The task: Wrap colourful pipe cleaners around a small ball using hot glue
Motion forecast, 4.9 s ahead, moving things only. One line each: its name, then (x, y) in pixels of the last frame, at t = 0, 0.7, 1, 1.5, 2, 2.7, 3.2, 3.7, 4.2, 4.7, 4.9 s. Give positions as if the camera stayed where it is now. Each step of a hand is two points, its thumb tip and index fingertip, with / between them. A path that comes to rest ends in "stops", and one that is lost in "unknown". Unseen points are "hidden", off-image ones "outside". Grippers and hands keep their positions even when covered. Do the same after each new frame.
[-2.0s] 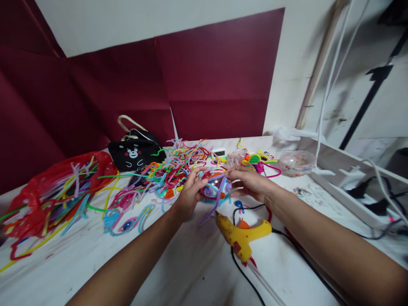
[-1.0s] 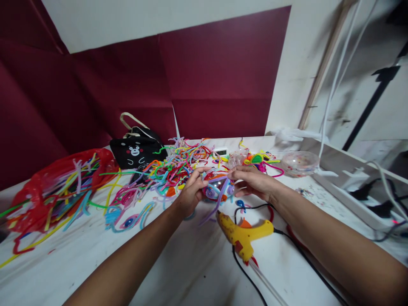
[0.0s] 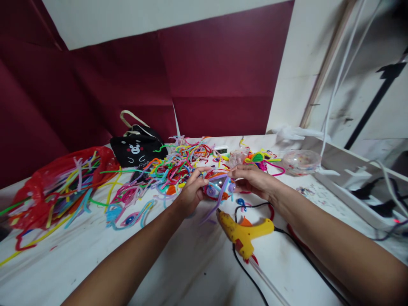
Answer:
ball wrapped in colourful pipe cleaners: (218, 187) (218, 187) (219, 187) (221, 183) (219, 182) (217, 183) (216, 183) (213, 179) (215, 182) (215, 185) (215, 185)
left hand: (210, 182)/(210, 170) (212, 180)/(208, 170) (213, 179)/(211, 171) (211, 184)/(215, 167) (224, 190)/(216, 171) (217, 185)/(217, 171) (208, 181)/(217, 179) (203, 173)/(217, 174) (215, 177)/(217, 175) (219, 178)/(219, 176) (220, 178)/(220, 178)
right hand: (223, 177)/(229, 176) (224, 177)/(228, 176) (225, 177)/(226, 177) (227, 172)/(226, 176) (227, 173)/(224, 177) (224, 170)/(225, 178) (227, 174)/(227, 168) (225, 177)/(221, 166) (220, 187)/(217, 164) (221, 181)/(221, 185) (220, 180)/(221, 186)

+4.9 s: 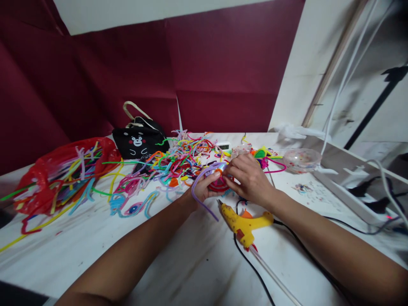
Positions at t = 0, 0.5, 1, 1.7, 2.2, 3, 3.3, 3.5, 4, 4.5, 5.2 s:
ball wrapped in colourful pipe cleaners: (218, 178) (219, 178) (219, 175) (220, 174) (221, 176) (220, 175) (219, 176) (219, 176) (224, 179) (226, 182) (227, 182)
left hand: (223, 172)/(222, 172) (223, 173)/(222, 172) (216, 168)/(218, 166) (215, 169)/(219, 169) (217, 172)/(220, 169) (229, 187)/(214, 158) (231, 189)/(212, 157) (233, 192)/(213, 158) (233, 199)/(219, 163) (234, 201)/(221, 164) (234, 204)/(223, 165)
right hand: (224, 173)/(224, 179) (223, 174)/(225, 181) (231, 166)/(232, 173) (243, 158)/(242, 162) (247, 154)/(248, 156) (229, 181)/(224, 159) (232, 176)/(227, 157) (231, 176)/(228, 161) (231, 180)/(226, 165) (229, 182)/(223, 167) (228, 183)/(221, 169)

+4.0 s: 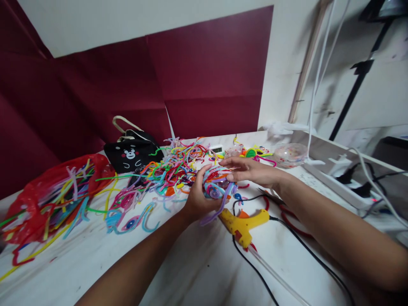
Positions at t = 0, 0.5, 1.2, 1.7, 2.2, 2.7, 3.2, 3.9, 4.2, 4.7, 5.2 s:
ball wrapped in colourful pipe cleaners: (218, 183) (220, 185) (221, 186) (222, 186) (218, 180) (219, 178) (219, 180) (220, 180) (219, 180) (219, 179) (222, 175)
left hand: (228, 201)/(212, 167) (229, 204)/(214, 168) (230, 206)/(216, 168) (232, 206)/(216, 168) (227, 194)/(212, 165) (223, 185)/(212, 166) (223, 183)/(215, 165) (218, 178)/(215, 164) (215, 175)/(213, 161) (213, 173)/(218, 164) (206, 169)/(212, 166)
right hand: (223, 183)/(219, 168) (221, 186)/(215, 171) (221, 187)/(214, 173) (219, 187)/(212, 175) (224, 196)/(212, 175) (220, 195)/(209, 167) (221, 196)/(209, 169) (220, 189)/(211, 173) (219, 191)/(212, 171) (218, 190)/(212, 170) (224, 183)/(215, 167)

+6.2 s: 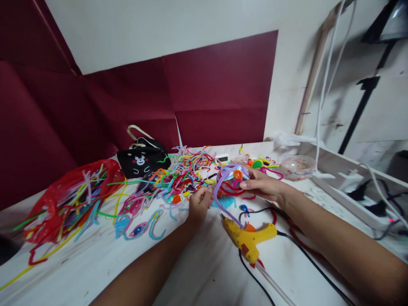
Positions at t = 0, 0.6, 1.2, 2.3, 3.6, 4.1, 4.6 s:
ball wrapped in colourful pipe cleaners: (235, 180) (237, 175) (239, 172) (230, 195) (218, 187) (220, 186) (225, 181)
left hand: (215, 187)/(208, 201) (217, 192)/(211, 201) (216, 189)/(209, 203) (223, 180)/(232, 193) (214, 180)/(210, 175) (217, 182)/(212, 174) (212, 177)/(218, 173)
right hand: (236, 187)/(225, 172) (240, 183)/(226, 165) (244, 182)/(226, 161) (236, 209)/(224, 188) (222, 197)/(218, 176) (218, 201)/(221, 168) (220, 194)/(225, 166)

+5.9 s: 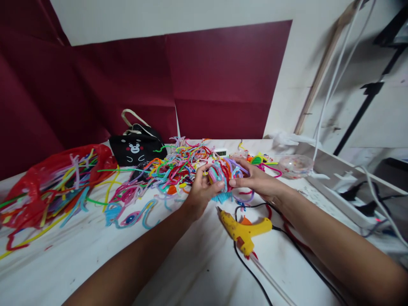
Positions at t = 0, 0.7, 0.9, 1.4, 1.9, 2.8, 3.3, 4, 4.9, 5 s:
ball wrapped in colourful pipe cleaners: (225, 174) (201, 166) (202, 166) (209, 170) (218, 173) (218, 176) (218, 176) (213, 175) (217, 176) (216, 177)
left hand: (225, 182)/(213, 166) (199, 164)/(192, 159) (197, 162)/(196, 159) (207, 168)/(203, 164) (216, 176)/(211, 165) (217, 178)/(215, 167) (208, 175)/(214, 169) (200, 172)/(209, 166) (204, 170)/(213, 169) (205, 169)/(213, 168)
right hand: (224, 187)/(223, 162) (232, 181)/(230, 176) (235, 211)/(227, 207) (248, 222)/(238, 222) (237, 196)/(225, 173) (244, 203)/(225, 184) (271, 211)/(245, 203) (262, 191)/(254, 191) (236, 187)/(234, 191) (236, 188)/(234, 191)

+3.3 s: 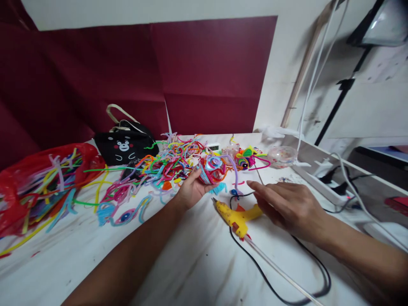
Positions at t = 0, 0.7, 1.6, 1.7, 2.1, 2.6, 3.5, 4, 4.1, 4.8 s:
ball wrapped in colourful pipe cleaners: (212, 169) (207, 169) (211, 170) (211, 170) (213, 172) (214, 175) (215, 177) (209, 172) (208, 171) (205, 172)
short light blue pipe cleaner: hidden hidden hidden hidden (235, 171) (229, 169) (209, 169) hidden hidden hidden
left hand: (202, 169)/(208, 163) (194, 166)/(203, 161) (198, 164)/(207, 162) (199, 163)/(207, 162) (201, 168)/(208, 163) (203, 169)/(210, 166) (205, 167)/(212, 170) unknown
right hand: (262, 196)/(238, 191) (253, 180)/(246, 181) (230, 179)/(228, 183) (229, 180)/(227, 183) (238, 174)/(238, 174) (227, 167)/(228, 170) (204, 166)/(215, 167) (234, 178)/(236, 177) (237, 181)/(237, 180) (272, 192)/(270, 197)

